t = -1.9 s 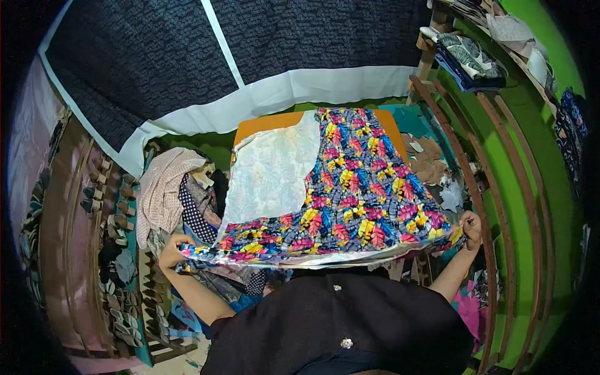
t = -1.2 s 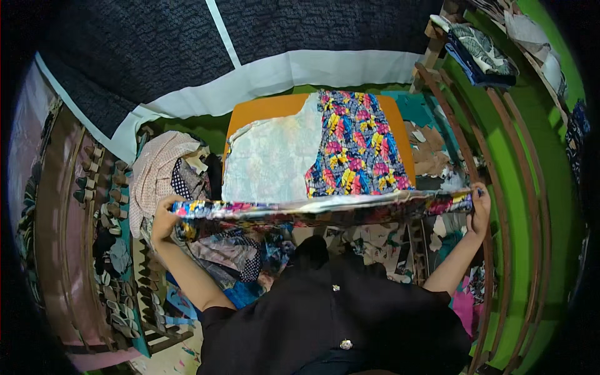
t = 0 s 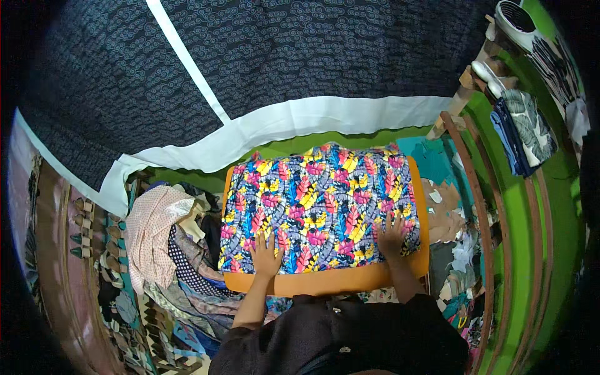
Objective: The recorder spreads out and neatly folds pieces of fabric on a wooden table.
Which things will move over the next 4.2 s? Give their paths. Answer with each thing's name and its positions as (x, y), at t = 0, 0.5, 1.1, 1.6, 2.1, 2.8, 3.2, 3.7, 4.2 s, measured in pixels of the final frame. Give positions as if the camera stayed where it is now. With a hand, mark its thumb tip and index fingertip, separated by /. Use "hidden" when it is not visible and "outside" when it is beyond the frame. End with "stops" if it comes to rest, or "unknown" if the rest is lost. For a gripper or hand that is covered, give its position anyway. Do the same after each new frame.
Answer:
colorful leaf-print fabric: (319, 211) (318, 198) (321, 192) (324, 189) (321, 167) (322, 205) (329, 157) (323, 183) (323, 179)
left hand: (283, 250)/(271, 235) (280, 249)/(269, 234) (274, 158)/(278, 152) (258, 156)/(257, 150) (241, 132)/(238, 127) (261, 191)/(260, 185) (232, 156)/(227, 146) (258, 142)/(255, 139) (303, 189)/(299, 174)
right hand: (378, 226)/(390, 213) (378, 227)/(389, 214) (401, 170)/(416, 162) (403, 163)/(408, 161) (406, 123)/(409, 121) (389, 198)/(391, 194) (426, 159)/(427, 152) (405, 142)/(406, 142) (363, 205)/(369, 190)

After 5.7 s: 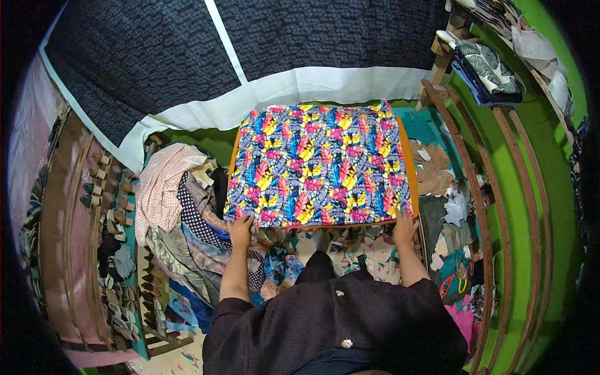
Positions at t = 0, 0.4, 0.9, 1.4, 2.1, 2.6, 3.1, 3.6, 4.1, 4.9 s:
colorful leaf-print fabric: (319, 164) (315, 161) (316, 172) (316, 179) (314, 190) (301, 213) (279, 238) (268, 207) (317, 181) (319, 176)
left hand: (247, 227)/(251, 216) (242, 220)/(241, 211) (228, 228)/(230, 216) (212, 215)/(213, 206) (208, 236)/(206, 227) (158, 214)/(152, 210) (156, 199)/(155, 189) (157, 155)/(157, 148) (218, 151)/(223, 143) (230, 202)/(235, 190)
right hand: (399, 223)/(397, 211) (382, 228)/(395, 206) (395, 227)/(393, 214) (433, 207)/(434, 194) (445, 212)/(445, 197) (465, 211)/(470, 201) (419, 209)/(424, 194) (402, 142)/(403, 138) (424, 141)/(421, 138) (408, 206)/(405, 200)

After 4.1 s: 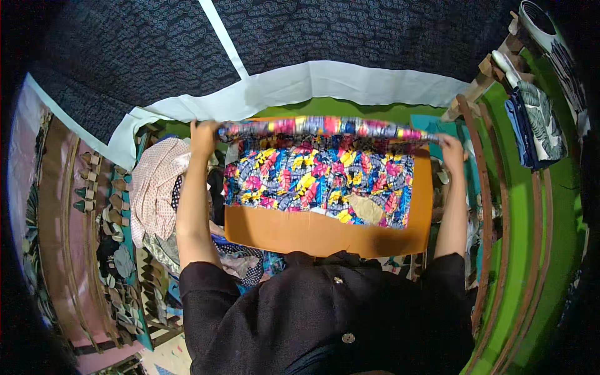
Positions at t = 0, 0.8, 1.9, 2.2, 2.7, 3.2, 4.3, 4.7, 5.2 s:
colorful leaf-print fabric: (322, 169) (324, 161) (323, 162) (321, 158) (321, 158) (321, 158) (322, 150) (323, 153) (310, 146)
left hand: (215, 134)/(221, 125) (228, 185)/(233, 172) (286, 190)/(296, 176) (280, 182)/(291, 167) (317, 145)/(318, 129) (285, 131)/(279, 110) (239, 173)/(246, 165) (268, 157)/(269, 145) (335, 170)/(341, 158)
right hand: (440, 142)/(437, 137) (413, 204)/(411, 197) (384, 207)/(386, 188) (383, 200)/(386, 185) (330, 150)/(333, 137) (376, 136)/(385, 120) (394, 193)/(398, 177) (408, 189)/(425, 197) (392, 154)/(397, 152)

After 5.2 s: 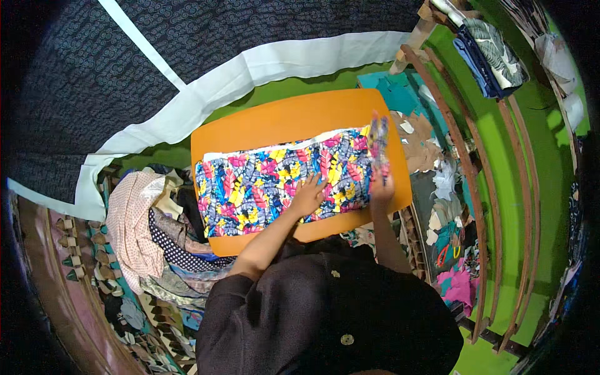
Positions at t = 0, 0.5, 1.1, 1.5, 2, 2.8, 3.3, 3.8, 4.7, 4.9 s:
colorful leaf-print fabric: (292, 183) (280, 185) (280, 185) (277, 184) (292, 182) (282, 188) (286, 182) (287, 193) (331, 191) (325, 191)
left hand: (323, 195)/(325, 180) (313, 189)/(311, 182) (328, 190)/(321, 171) (320, 187)/(313, 169) (346, 177)/(340, 165) (265, 171)/(274, 174) (292, 171)/(287, 153) (303, 182)/(287, 167) (298, 196)/(283, 186) (298, 206)/(298, 197)
right hand: (378, 172)/(381, 166) (318, 228)/(312, 209) (330, 180)/(332, 162) (334, 186)/(351, 173) (359, 177)/(366, 173) (324, 217)/(323, 202) (319, 201)/(329, 191) (324, 205)/(324, 209) (345, 200)/(340, 200) (339, 198)/(337, 190)

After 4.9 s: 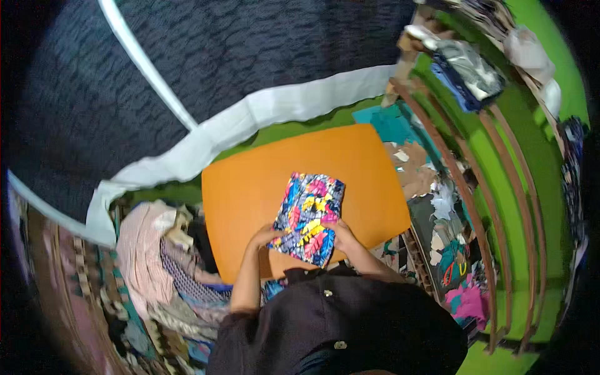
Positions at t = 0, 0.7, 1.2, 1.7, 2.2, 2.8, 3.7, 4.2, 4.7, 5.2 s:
colorful leaf-print fabric: (307, 217) (387, 154) (478, 121) (481, 111) (494, 157) stops
pale pink dotted fabric: (143, 253) (143, 253) (143, 253) (143, 253) (143, 253) (143, 253) (143, 253) (151, 265) (146, 292) (184, 316)
left hand: (287, 233)/(288, 226) (301, 160)/(332, 150) (440, 113)/(428, 98) (461, 132)/(458, 102) (419, 176)/(433, 158) (284, 277)/(283, 276) (191, 294)/(185, 291) (176, 288)/(175, 285) (202, 302)/(205, 299) (209, 320)/(186, 315)
right hand: (323, 224)/(322, 217) (407, 185)/(415, 167) (490, 128)/(484, 120) (476, 117)/(486, 102) (462, 152)/(468, 134) (325, 271)/(320, 267) (225, 291)/(220, 287) (215, 284)/(212, 281) (207, 298)/(196, 289) (245, 307)/(240, 296)

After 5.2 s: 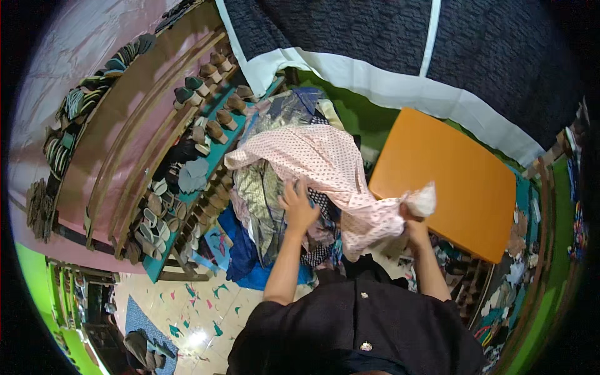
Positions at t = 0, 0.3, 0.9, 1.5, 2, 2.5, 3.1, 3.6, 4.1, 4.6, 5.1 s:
pale pink dotted fabric: (328, 173) (401, 227) (458, 265) (485, 285) (481, 280) (487, 272) (495, 276) (521, 253) (534, 251) (519, 249) (521, 252)
left hand: (316, 205)/(301, 180) (297, 183)/(296, 172) (381, 208)/(384, 202) (464, 275)/(473, 255) (461, 233)/(465, 229) (482, 209)/(486, 204) (471, 182)/(479, 183) (523, 146)/(523, 141) unknown
right hand: (399, 214)/(399, 202) (493, 237)/(485, 225) (524, 278)/(522, 271) (509, 283)/(505, 280) (501, 296)/(508, 286) (499, 317)/(501, 311) (514, 318)/(514, 314) unknown

